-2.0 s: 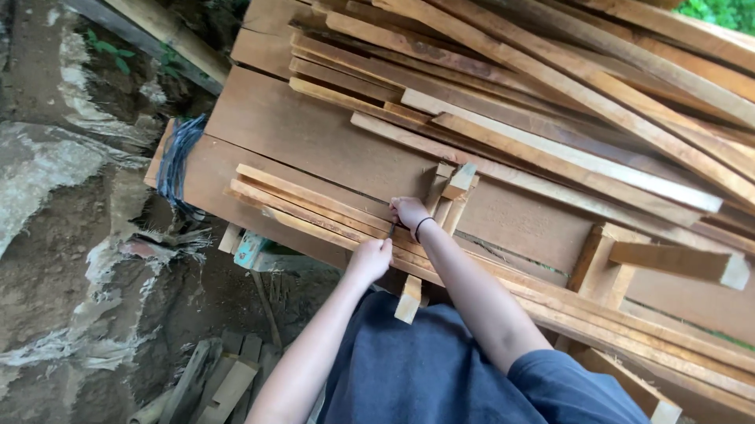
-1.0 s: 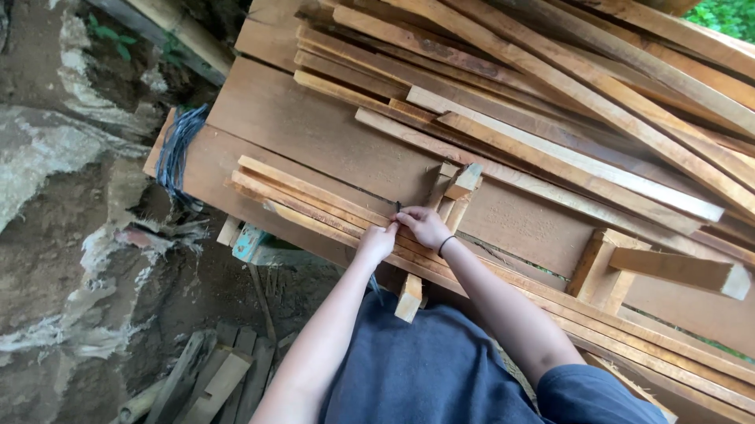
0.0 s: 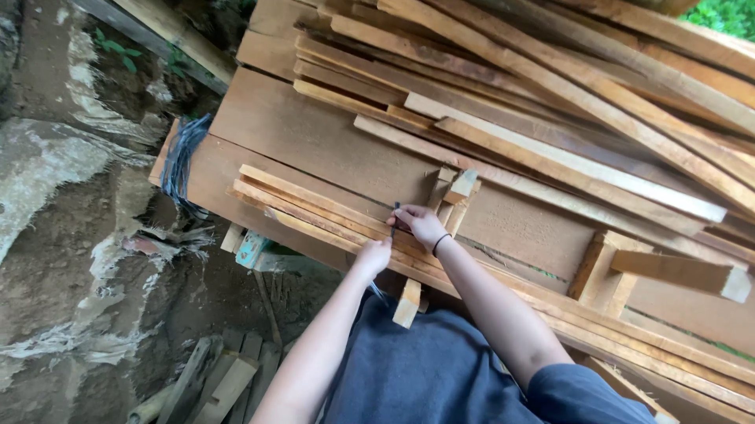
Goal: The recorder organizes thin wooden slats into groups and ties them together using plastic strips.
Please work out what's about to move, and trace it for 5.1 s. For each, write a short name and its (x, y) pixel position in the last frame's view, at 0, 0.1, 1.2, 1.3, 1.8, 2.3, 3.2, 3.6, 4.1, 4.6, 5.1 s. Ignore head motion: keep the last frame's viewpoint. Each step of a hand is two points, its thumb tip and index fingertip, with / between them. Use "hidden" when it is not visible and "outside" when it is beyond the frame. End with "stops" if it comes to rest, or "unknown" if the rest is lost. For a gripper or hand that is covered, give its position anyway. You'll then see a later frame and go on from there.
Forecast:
left hand: (391, 241)/(391, 252) (390, 240)/(391, 251) (387, 191)/(388, 204) (390, 190)/(387, 201) (376, 224)/(390, 207) (375, 226)/(378, 225) (385, 223)/(385, 220) (388, 223)/(386, 223) (391, 222)/(385, 225) (397, 217)/(393, 223) (390, 203)/(386, 207)
right hand: (396, 211)/(391, 214) (396, 214)/(391, 217) (392, 216)/(390, 216) (392, 217)/(389, 218) (391, 220)/(390, 222) (391, 221)/(391, 223) (393, 224)/(387, 216) (397, 226)/(399, 227) (398, 230)/(398, 229) (403, 247)/(410, 246) (417, 229)/(421, 231)

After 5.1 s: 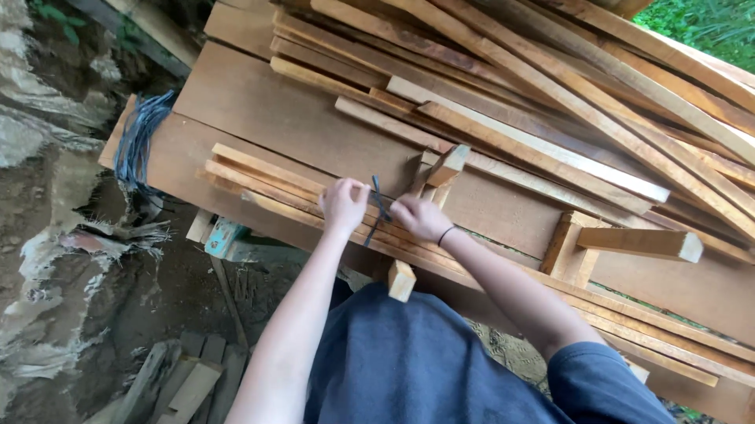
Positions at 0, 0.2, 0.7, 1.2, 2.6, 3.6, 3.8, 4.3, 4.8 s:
dark plastic tie strip: (381, 208) (352, 225) stops
dark plastic tie strip: hidden hidden hidden hidden (153, 89) (424, 234) (454, 270) (447, 304) (473, 239)
left hand: (368, 185)/(363, 190) (310, 177)/(305, 177) (94, 188)/(96, 188) (58, 145)/(64, 145) (151, 149)/(158, 149) (388, 228)/(389, 222) (456, 249)/(457, 241) (464, 242)/(457, 240) (488, 273)/(466, 265)
right hand: (395, 209)/(398, 213) (375, 175)/(378, 181) (148, 152)/(147, 150) (94, 152)/(92, 147) (160, 90)/(162, 90) (426, 247)/(420, 238) (460, 273)/(455, 267) (448, 313)/(444, 319) (434, 319)/(432, 321)

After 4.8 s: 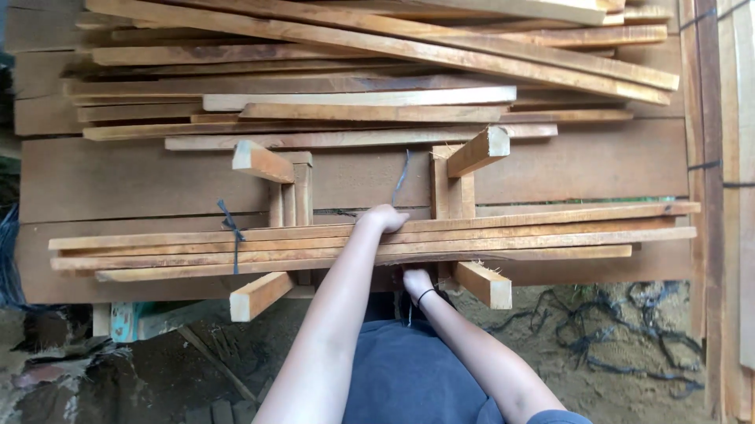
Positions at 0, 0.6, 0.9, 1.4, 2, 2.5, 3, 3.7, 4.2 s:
dark plastic tie strip: (398, 191) (406, 190) (419, 206) (416, 193) (403, 194) (411, 202) stops
left hand: (405, 217)/(390, 219) (412, 197)/(412, 214) (403, 179)/(412, 191) (414, 191)/(422, 202) (407, 199)/(415, 206) (412, 187)/(395, 175) (412, 214)/(411, 217) (411, 210)/(406, 215) (410, 201)/(407, 209)
right hand: (408, 278)/(407, 281) (417, 263)/(416, 275) (433, 181)/(417, 189) (419, 156)/(418, 151) (410, 214)/(411, 213) (412, 207)/(409, 212) (419, 205)/(419, 213) (412, 216)/(411, 216) (412, 217)/(409, 203)

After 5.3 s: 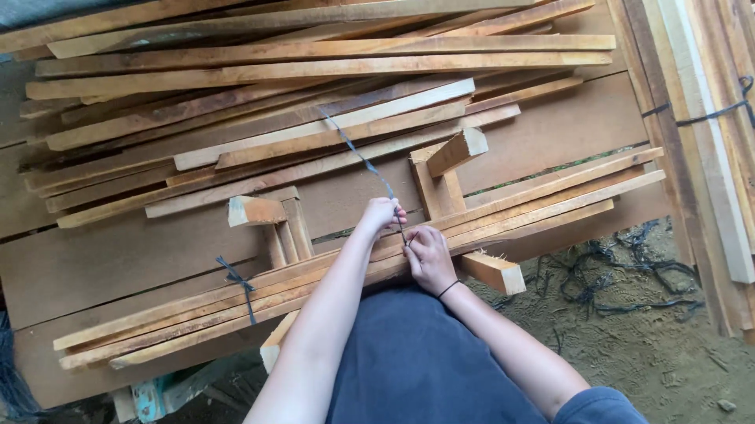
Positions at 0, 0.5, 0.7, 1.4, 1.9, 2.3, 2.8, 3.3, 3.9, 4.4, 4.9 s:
left hand: (393, 200)/(398, 210) (398, 199)/(401, 210) (391, 200)/(397, 208) (383, 212)/(386, 219) (390, 205)/(399, 209) (390, 230)/(398, 229) (399, 230)/(400, 220) (396, 227)/(397, 225) stops
right hand: (403, 248)/(407, 257) (400, 248)/(406, 256) (401, 249)/(406, 256) (396, 224)/(397, 220) (394, 227)/(394, 229) (396, 226)/(395, 229) (400, 223)/(397, 228) (399, 228)/(402, 221) (402, 230)/(404, 232) (397, 234)/(405, 232) (403, 234)/(411, 235)

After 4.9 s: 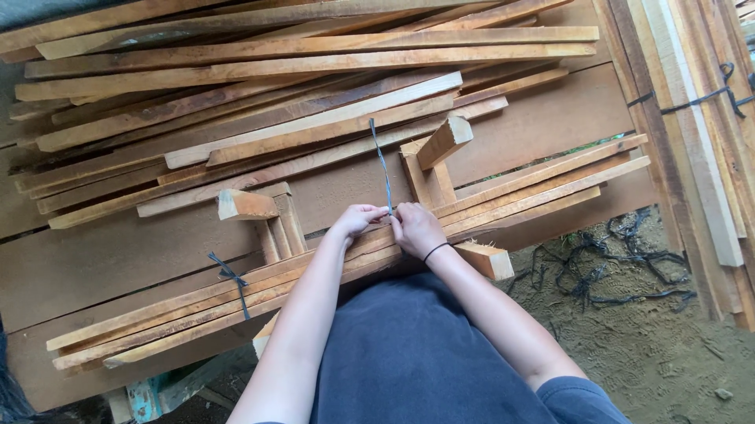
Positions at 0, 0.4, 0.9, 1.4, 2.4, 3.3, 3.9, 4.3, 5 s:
bundle of thin wooden slats: (368, 250) (368, 250) (368, 250) (368, 250) (373, 259) (378, 266) (371, 263) (370, 264) (367, 276)
dark plastic tie strip: (238, 281) (238, 281) (238, 281) (238, 281) (239, 305) (243, 325) (237, 321) (237, 318) (242, 332)
dark plastic tie strip: (390, 213) (388, 219) (393, 218) (390, 223) (405, 227) (412, 242) (410, 240) (403, 241) (400, 278)
left hand: (388, 212)/(385, 214) (384, 207)/(382, 211) (379, 197)/(380, 204) (355, 196)/(355, 209) (334, 241)/(335, 241) (337, 254)/(329, 261) (335, 257)/(330, 261) (337, 257)/(333, 258) (327, 285)/(351, 300)
right hand: (392, 221)/(400, 222) (404, 244)/(407, 245) (412, 226)/(406, 227) (407, 225)/(408, 221) (387, 231)/(407, 224) (395, 241)/(409, 232) (394, 239)/(406, 234) (399, 235)/(407, 232) (330, 266)/(356, 259)

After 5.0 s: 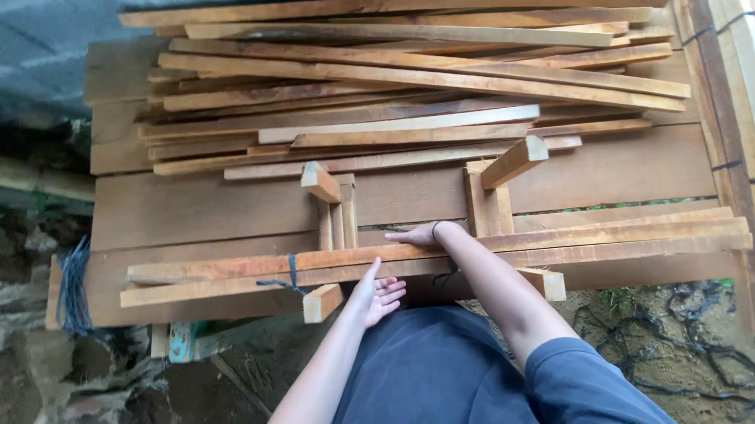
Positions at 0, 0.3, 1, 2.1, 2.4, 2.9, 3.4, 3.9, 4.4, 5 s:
bundle of thin wooden slats: (419, 257) (424, 253) (399, 216) (426, 207) (425, 208) (423, 214) (416, 240) (415, 242) stops
dark plastic tie strip: (291, 277) (297, 270) (271, 237) (300, 220) (298, 221) (292, 222) (289, 245) stops
dark plastic tie strip: (448, 271) (456, 263) (409, 209) (451, 217) (448, 217) (446, 228) (442, 240) (445, 251) (450, 246) (452, 246)
left hand: (378, 256)/(394, 281) (377, 230)/(381, 255) (361, 207)/(372, 211) (413, 157)/(410, 171) (404, 181)/(393, 200) (394, 196)/(390, 202) (395, 217)/(387, 233) (395, 218)/(391, 231) (366, 245)/(388, 261) (358, 223)/(373, 246)
right hand: (387, 238)/(408, 245) (394, 250)/(417, 237) (404, 238)/(411, 184) (445, 162)/(451, 172) (440, 167)/(448, 186) (438, 182)/(449, 194) (433, 220)/(441, 225) (417, 220)/(438, 231) (410, 224)/(434, 225) (408, 224)/(432, 226)

